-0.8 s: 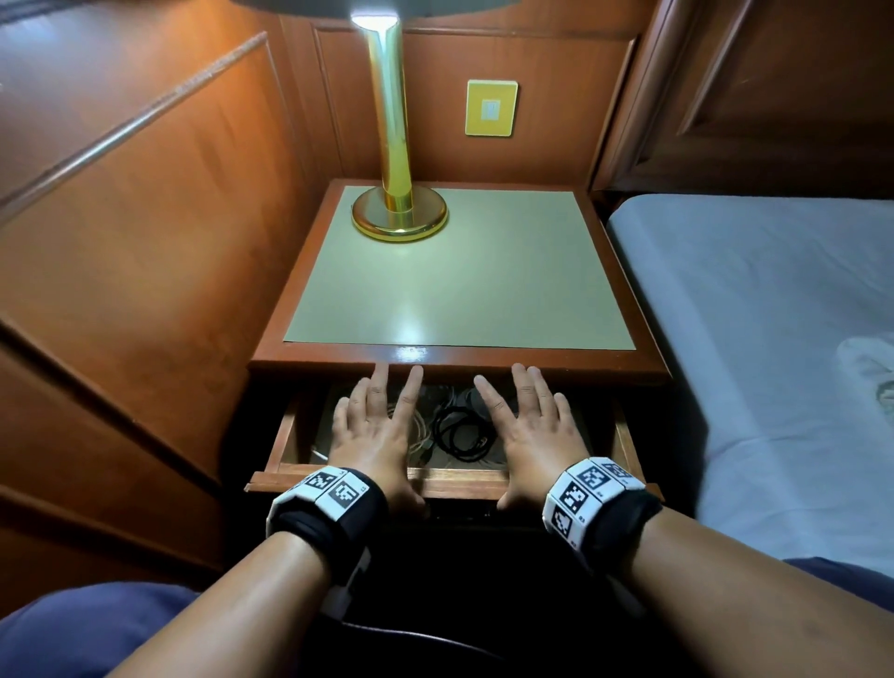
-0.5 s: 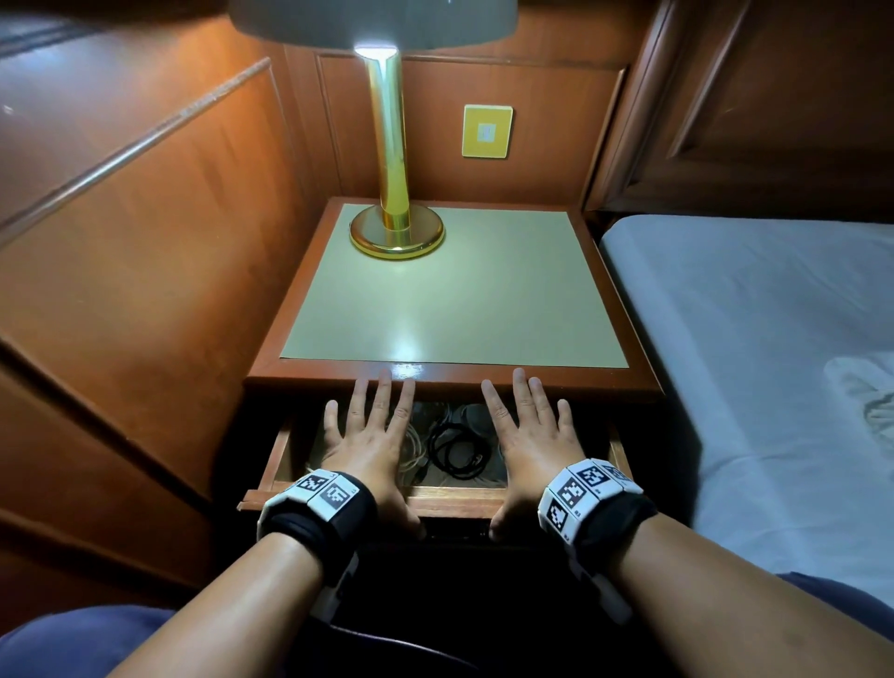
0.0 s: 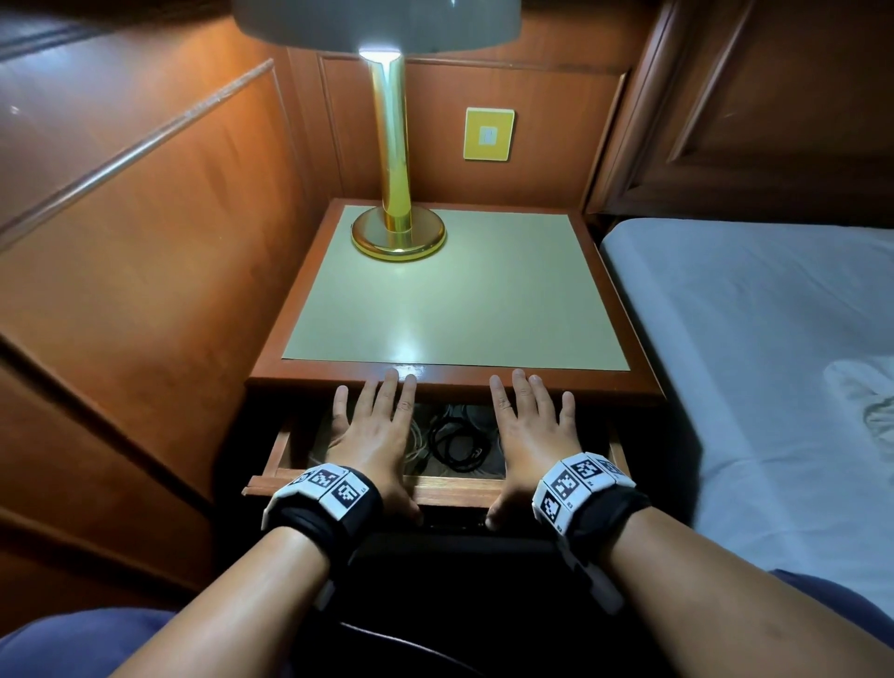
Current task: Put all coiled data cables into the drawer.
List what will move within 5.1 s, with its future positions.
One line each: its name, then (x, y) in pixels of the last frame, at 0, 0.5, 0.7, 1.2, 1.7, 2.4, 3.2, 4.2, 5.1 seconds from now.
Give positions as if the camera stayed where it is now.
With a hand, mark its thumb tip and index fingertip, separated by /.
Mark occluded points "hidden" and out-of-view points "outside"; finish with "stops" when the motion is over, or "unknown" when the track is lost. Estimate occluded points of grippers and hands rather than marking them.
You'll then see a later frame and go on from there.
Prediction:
wooden nightstand drawer: (451, 495) (453, 463) (451, 460) (453, 448) (452, 447) (453, 439) (455, 438) (457, 415) (456, 415)
left hand: (423, 515)/(404, 373) (414, 474)/(408, 368) (409, 474)/(408, 371) (409, 448)/(407, 381) (413, 448)/(412, 385) (406, 428)/(415, 377) (417, 440)/(422, 335) (410, 387)/(414, 330) (413, 405)/(410, 343)
right hand: (490, 523)/(500, 374) (494, 453)/(494, 365) (501, 439)/(494, 362) (503, 418)/(491, 360) (503, 420)/(490, 357) (502, 417)/(489, 355) (492, 432)/(491, 341) (504, 390)/(490, 333) (494, 435)/(493, 351)

